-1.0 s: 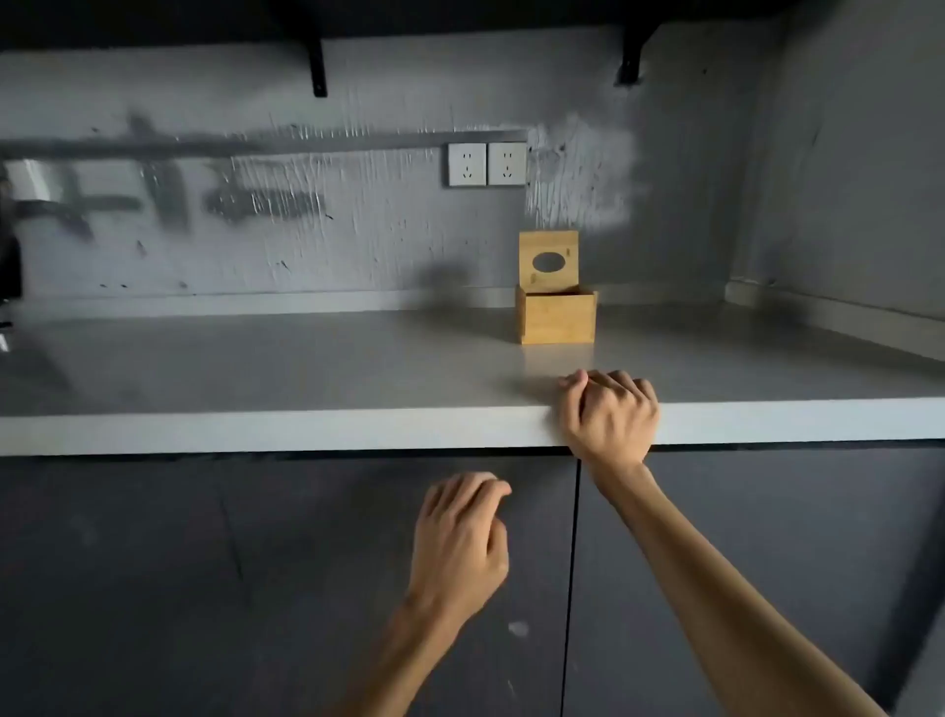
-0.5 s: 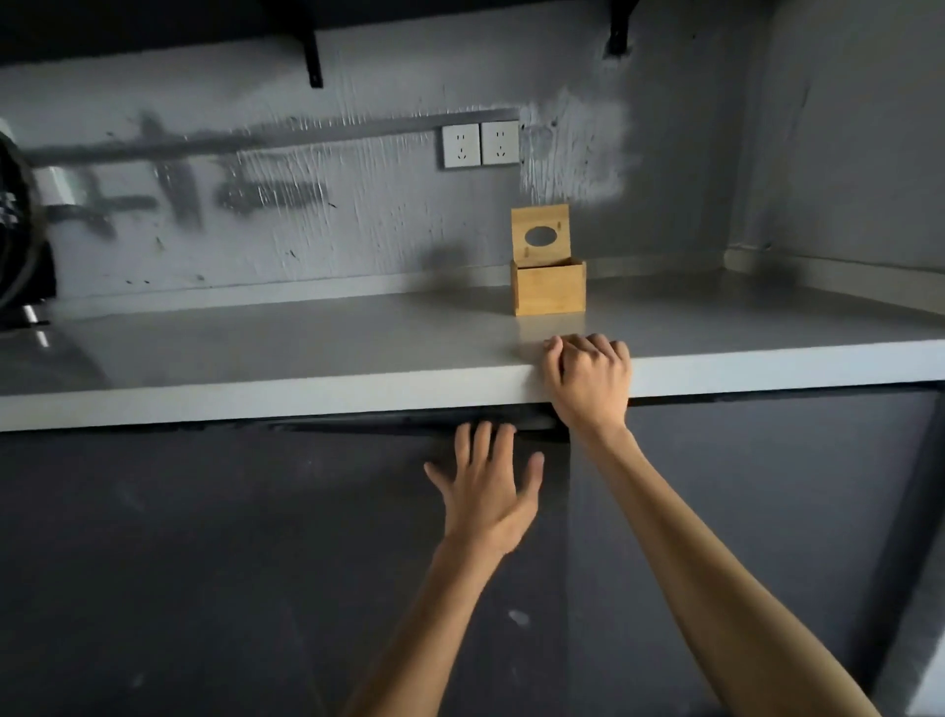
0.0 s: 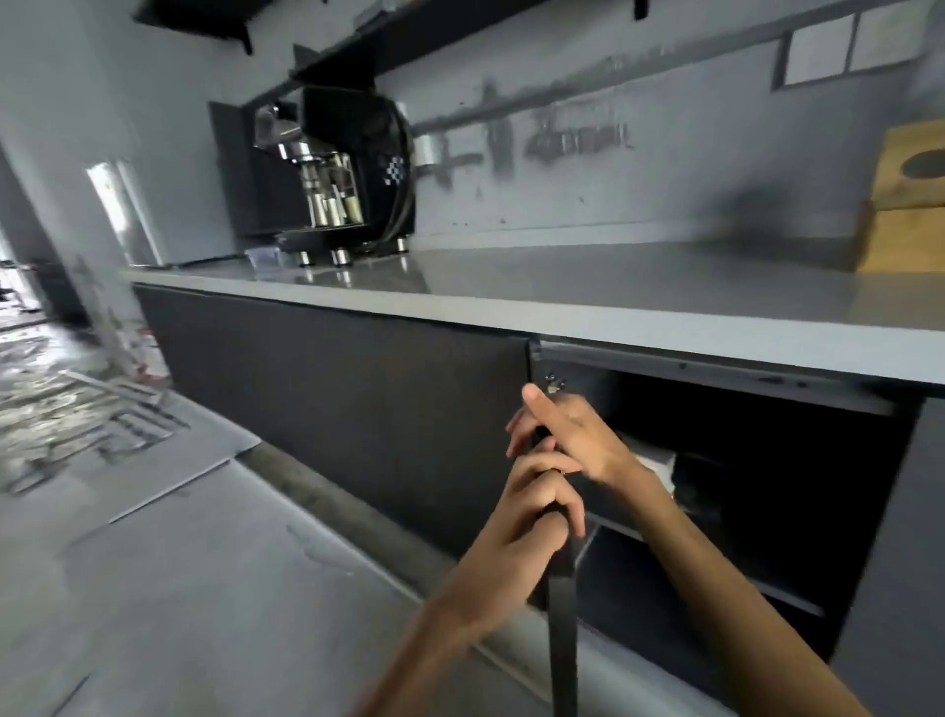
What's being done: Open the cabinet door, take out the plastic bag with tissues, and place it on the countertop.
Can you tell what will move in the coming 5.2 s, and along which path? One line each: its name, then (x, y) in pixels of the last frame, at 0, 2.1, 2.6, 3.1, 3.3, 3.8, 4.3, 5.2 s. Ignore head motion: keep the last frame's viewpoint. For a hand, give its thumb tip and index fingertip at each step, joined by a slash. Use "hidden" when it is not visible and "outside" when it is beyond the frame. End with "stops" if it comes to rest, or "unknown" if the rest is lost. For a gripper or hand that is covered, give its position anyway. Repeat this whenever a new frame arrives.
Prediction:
dark gray cabinet door: (558, 591) (398, 482) (412, 495) (410, 495) (403, 495) (401, 514) (487, 479) (664, 466)
clear plastic bag: (650, 466) hidden hidden (661, 544) (622, 561) (587, 458) (720, 283) (777, 269)
stack of white tissues: (653, 464) hidden hidden (656, 541) (630, 576) (591, 483) (736, 307) (804, 261)
left hand: (568, 525)/(580, 541) (487, 368)/(466, 375) (486, 372)/(467, 376) (482, 376)/(469, 379) (482, 376)/(467, 379) (453, 382)/(435, 388) (514, 424)/(492, 415) (731, 369)/(671, 375)

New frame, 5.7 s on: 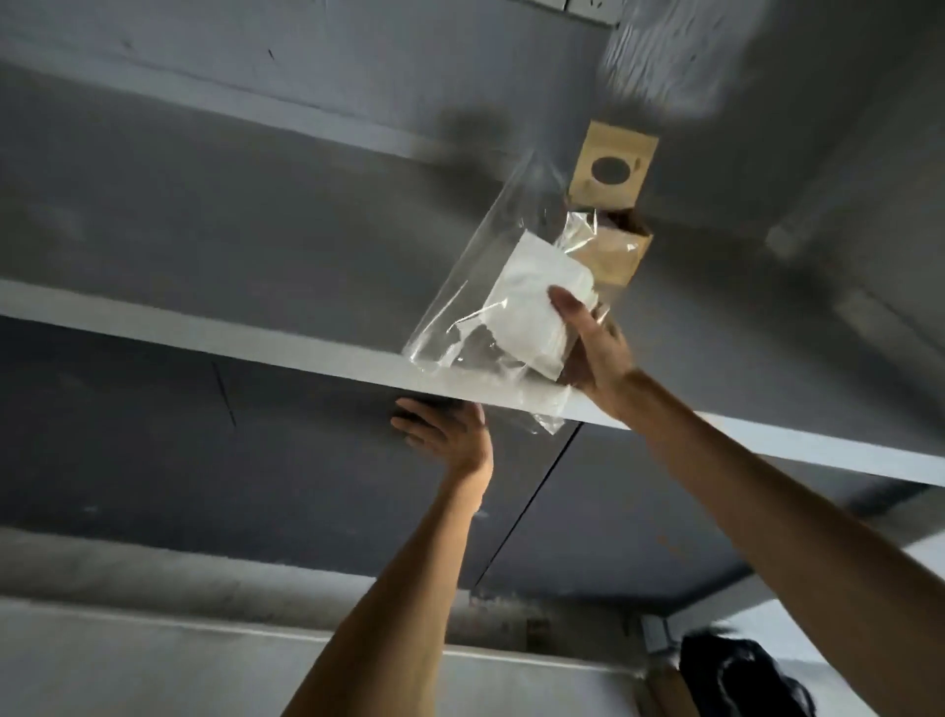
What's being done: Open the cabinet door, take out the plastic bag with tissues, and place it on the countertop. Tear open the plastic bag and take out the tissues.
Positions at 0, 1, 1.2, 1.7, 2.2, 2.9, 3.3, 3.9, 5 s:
clear plastic bag: (509, 303) hidden outside outside (778, 93) (730, 322) (742, 296) (741, 288) (744, 268)
stack of white tissues: (537, 306) hidden outside outside (793, 101) (739, 319) (729, 318) stops

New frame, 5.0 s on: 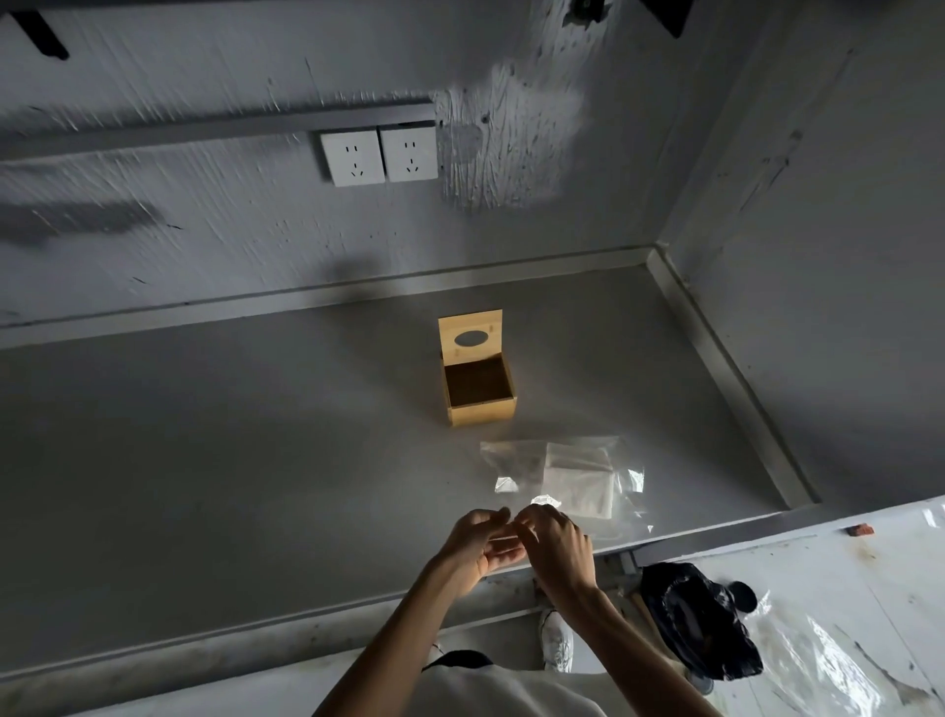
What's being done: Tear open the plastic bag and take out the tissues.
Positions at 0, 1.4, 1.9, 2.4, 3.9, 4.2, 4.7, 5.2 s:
clear plastic bag: (564, 485) (560, 485) (543, 477) (557, 482) (617, 431) (597, 433) (579, 429) (564, 440)
stack of white tissues: (579, 480) (579, 480) (579, 480) (579, 480) (582, 477) (583, 479) (568, 454) (563, 479)
left hand: (513, 515)/(514, 522) (507, 532)/(504, 522) (495, 534)/(492, 522) (512, 533)/(509, 515) (559, 377)/(553, 354) (522, 386)/(520, 366) (501, 428)/(499, 421) (536, 388)/(522, 342)
right hand: (514, 521)/(519, 521) (533, 502)/(534, 504) (600, 434)/(595, 428) (558, 517)/(565, 504) (706, 461)/(728, 373) (671, 405)/(666, 394) (678, 415)/(668, 411) (639, 401)/(637, 391)

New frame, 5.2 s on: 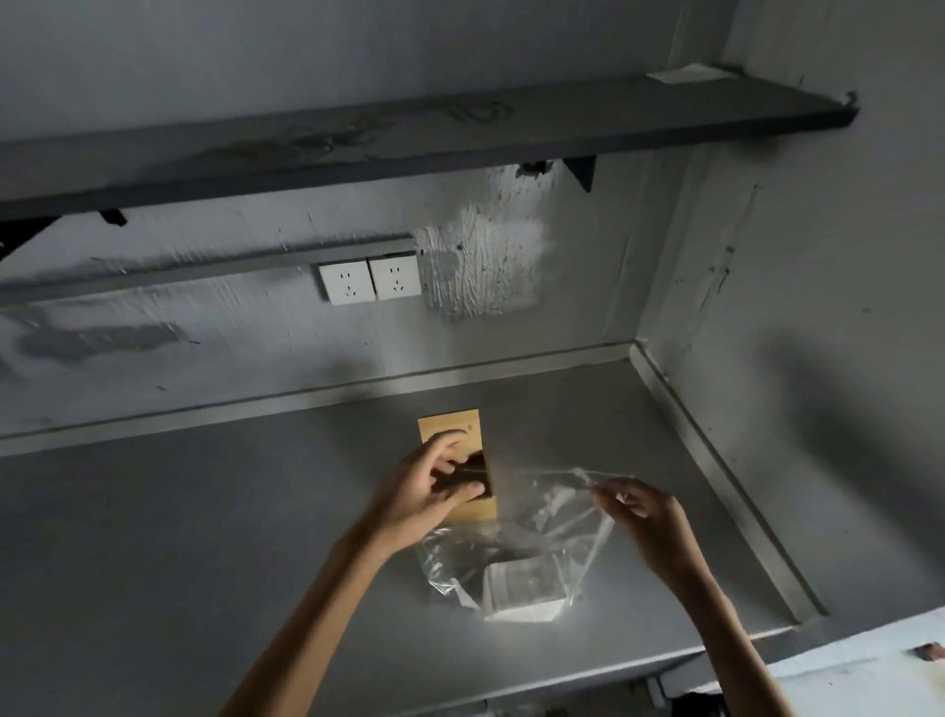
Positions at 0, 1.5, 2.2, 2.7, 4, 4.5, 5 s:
clear plastic bag: (517, 544) (517, 537) (491, 533) (487, 571) (469, 584) (486, 604) (590, 610)
stack of white tissues: (524, 587) (509, 593) (494, 568) (482, 597) hidden hidden (502, 626)
left hand: (484, 491)/(473, 446) (514, 445)/(509, 453) (481, 419)/(478, 426) (476, 517)/(486, 493) (483, 516)/(493, 476) (502, 509)/(514, 475) (509, 439)/(509, 430)
right hand: (595, 503)/(591, 493) (540, 613)/(534, 518) (534, 644)/(520, 589) (525, 568)/(497, 543) unknown

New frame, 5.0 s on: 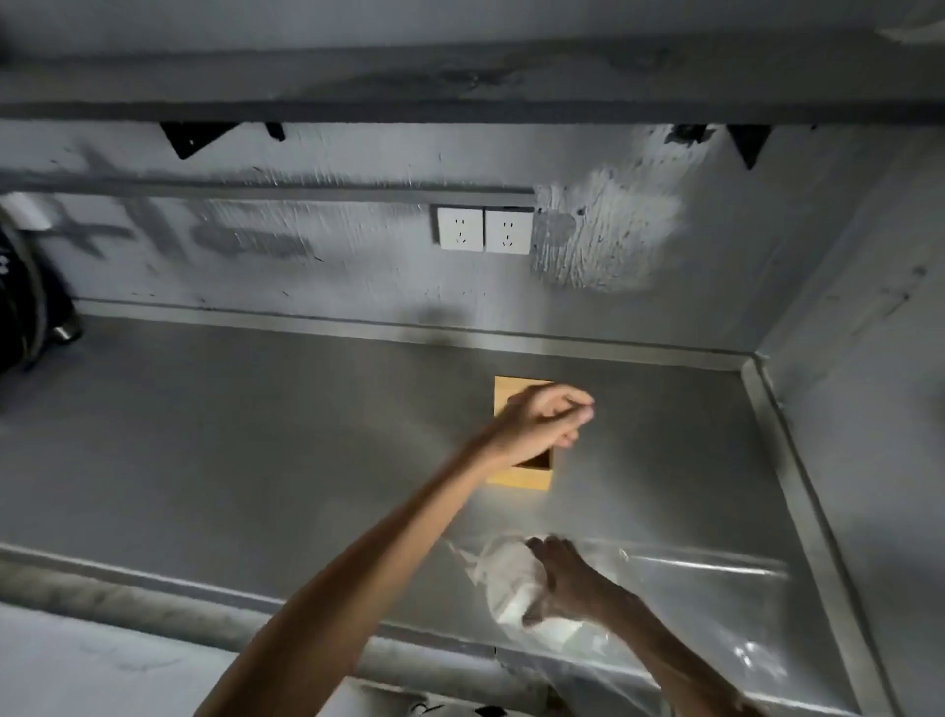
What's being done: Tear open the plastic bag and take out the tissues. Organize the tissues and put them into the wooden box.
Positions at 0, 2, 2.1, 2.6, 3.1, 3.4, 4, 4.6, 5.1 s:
clear plastic bag: (620, 606) (419, 483) (388, 455) (387, 463) stops
stack of white tissues: (529, 588) (523, 544) (563, 523) (577, 468) (635, 486) (657, 498) (636, 558) (629, 575) (630, 569)
left hand: (582, 416)/(585, 409) (327, 475)/(329, 463) (313, 488)/(309, 484) (368, 528)/(370, 526) (533, 491)/(522, 473) (676, 543)/(616, 476) (631, 587)/(613, 493) (612, 605)/(601, 517) (637, 618)/(623, 530)
right hand: (503, 593)/(516, 556) (573, 557)/(559, 521) (552, 519)/(544, 506) (588, 462)/(564, 448) (642, 470)/(627, 454) (682, 492)/(626, 482) (648, 589)/(656, 531) (642, 605)/(647, 547) (643, 602)/(658, 531)

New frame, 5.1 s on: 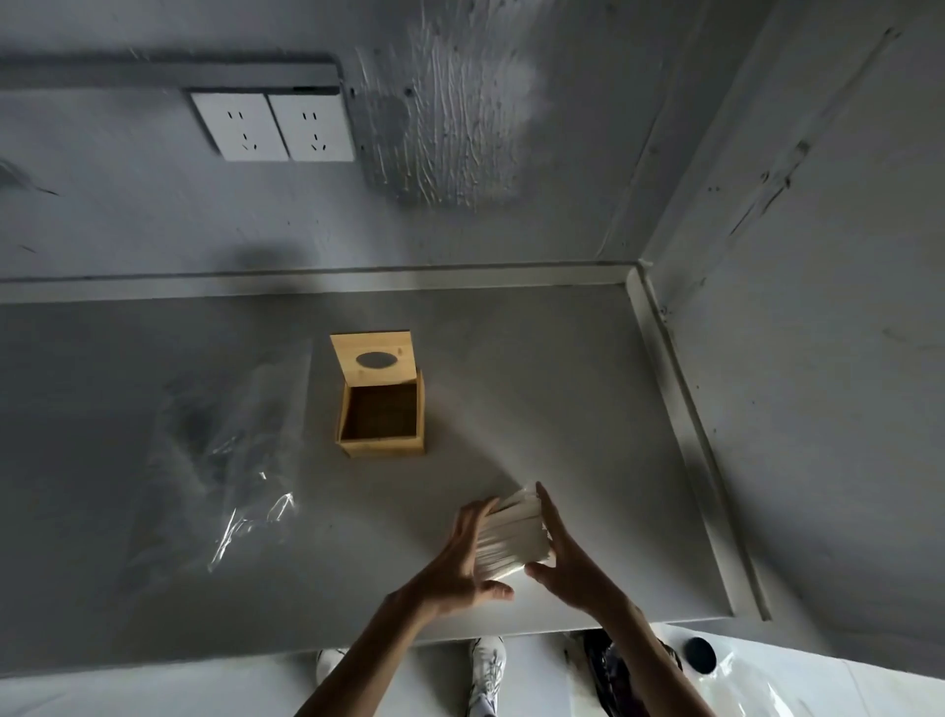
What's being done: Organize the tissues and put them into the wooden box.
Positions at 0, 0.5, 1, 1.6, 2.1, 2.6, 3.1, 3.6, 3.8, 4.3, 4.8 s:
stack of white tissues: (511, 535) (509, 540) (506, 534) (506, 487) (509, 511) (502, 571) (472, 586) (474, 585) (472, 586) (450, 587) (399, 482)
left hand: (518, 593)/(500, 495) (483, 567)/(489, 497) (481, 571)/(481, 493) (490, 481)/(474, 471) (485, 528)/(483, 483) (468, 588)/(487, 554) (444, 618)/(458, 573) (441, 625)/(449, 567) (438, 623)/(452, 573) (443, 613)/(444, 569) (349, 489)/(340, 470)
right hand: (527, 565)/(540, 484) (527, 565)/(525, 507) (527, 570)/(532, 501) (533, 479)/(542, 472) (536, 540)/(541, 506) (528, 583)/(535, 520) (487, 635)/(489, 551) (469, 638)/(518, 541) (483, 639)/(501, 542) (490, 671)/(457, 599) (410, 467)/(387, 433)

